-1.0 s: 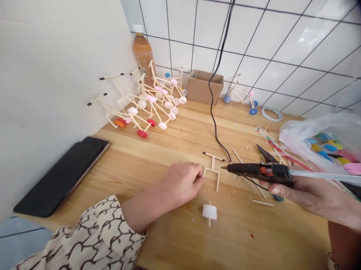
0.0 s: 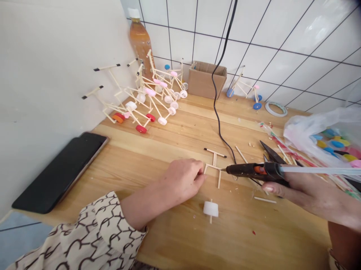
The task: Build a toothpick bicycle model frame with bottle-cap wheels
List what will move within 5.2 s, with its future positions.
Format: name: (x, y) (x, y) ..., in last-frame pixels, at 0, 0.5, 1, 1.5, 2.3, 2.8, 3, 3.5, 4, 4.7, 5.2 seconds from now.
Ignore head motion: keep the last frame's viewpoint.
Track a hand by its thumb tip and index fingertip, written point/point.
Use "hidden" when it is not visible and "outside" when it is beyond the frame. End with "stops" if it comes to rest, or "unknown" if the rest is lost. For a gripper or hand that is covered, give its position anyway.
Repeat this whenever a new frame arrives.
black hot glue gun: (261, 172) (262, 171) (260, 172) (262, 168) (242, 169) (242, 169) (242, 168) (254, 166) (256, 170) (257, 170) (292, 128)
right hand: (263, 186)/(257, 179) (266, 186)/(257, 182) (263, 186)/(250, 178) (264, 183)/(263, 188) (241, 181)/(243, 182) (243, 183)/(240, 179) (243, 182)/(239, 179) (256, 180)/(268, 189) (259, 183)/(258, 182) (261, 183)/(263, 186) unknown

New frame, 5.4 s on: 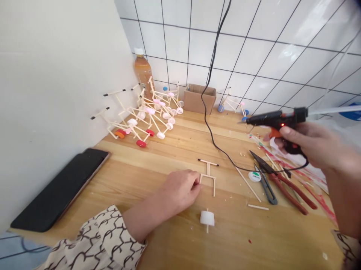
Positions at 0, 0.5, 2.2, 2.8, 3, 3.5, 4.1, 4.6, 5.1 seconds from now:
black hot glue gun: (279, 121) hidden (229, 123) (234, 111) (255, 101) (244, 112) (235, 122) (235, 125) (235, 125)

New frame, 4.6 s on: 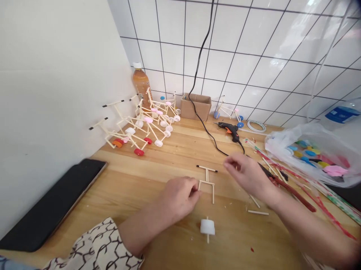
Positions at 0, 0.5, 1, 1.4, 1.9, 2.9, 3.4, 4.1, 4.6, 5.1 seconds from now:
left hand: (198, 192)/(195, 197) (197, 190)/(194, 195) (194, 187)/(196, 184) (196, 188)/(199, 180) (196, 190)/(199, 182) (195, 177)/(200, 166) (199, 199)/(196, 203) (198, 201)/(196, 208) (199, 201)/(196, 207) (189, 186)/(188, 189)
right hand: (226, 162)/(225, 166) (221, 191)/(220, 190) (214, 201)/(216, 192) (215, 201)/(216, 193) (223, 177)/(214, 169) (222, 182)/(217, 180) stops

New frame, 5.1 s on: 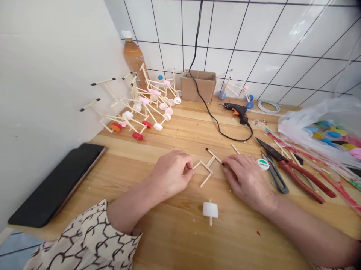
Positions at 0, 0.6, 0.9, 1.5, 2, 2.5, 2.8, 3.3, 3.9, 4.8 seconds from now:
right hand: (226, 168)/(222, 164) (226, 168)/(222, 165) (226, 168)/(221, 165) (226, 168)/(221, 166) (226, 168)/(221, 165) (226, 168)/(221, 166) (226, 168)/(222, 165) (226, 168)/(222, 165) (226, 168)/(221, 165) (233, 165)/(228, 163)

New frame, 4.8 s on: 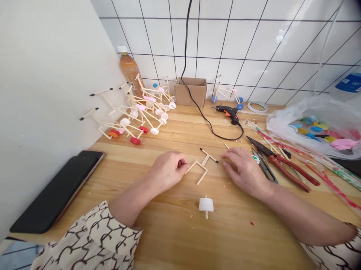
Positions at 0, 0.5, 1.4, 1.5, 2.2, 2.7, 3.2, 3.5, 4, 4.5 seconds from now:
white bottle-cap wheel with axle: (206, 205) (206, 205) (206, 205) (206, 205) (206, 205) (206, 205) (206, 205) (206, 205) (211, 208) (219, 205)
left hand: (188, 165)/(185, 170) (187, 164)/(186, 169) (187, 162)/(187, 166) (187, 161)/(187, 165) (187, 161)/(187, 163) (185, 160)/(186, 162) (195, 167)/(193, 170) (209, 227)/(219, 203) (218, 221)/(213, 213) (222, 217)/(224, 199)
right hand: (226, 161)/(221, 161) (225, 162)/(220, 162) (228, 156)/(226, 159) (231, 153)/(229, 156) (260, 169)/(257, 170) (263, 190)/(260, 197) (264, 190)/(262, 198) (258, 191)/(262, 197) (215, 223)/(225, 220) (229, 207)/(228, 220)

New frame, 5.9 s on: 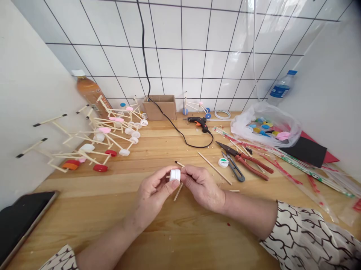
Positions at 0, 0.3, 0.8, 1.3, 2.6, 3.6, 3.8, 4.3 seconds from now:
white bottle-cap wheel with axle: (175, 175) (177, 175) (176, 178) (174, 175) (164, 202) (162, 208) stops
left hand: (180, 180)/(181, 172) (179, 180)/(180, 168) (179, 182)/(178, 171) (176, 180)/(178, 168) (182, 180)/(177, 183) (181, 185)/(172, 193) stops
right hand: (180, 175)/(181, 185) (180, 176)/(178, 183) (179, 179)/(176, 186) (181, 179)/(177, 181) (176, 181)/(181, 189) (174, 188)/(184, 196) (174, 189)/(185, 197) (174, 188)/(187, 195)

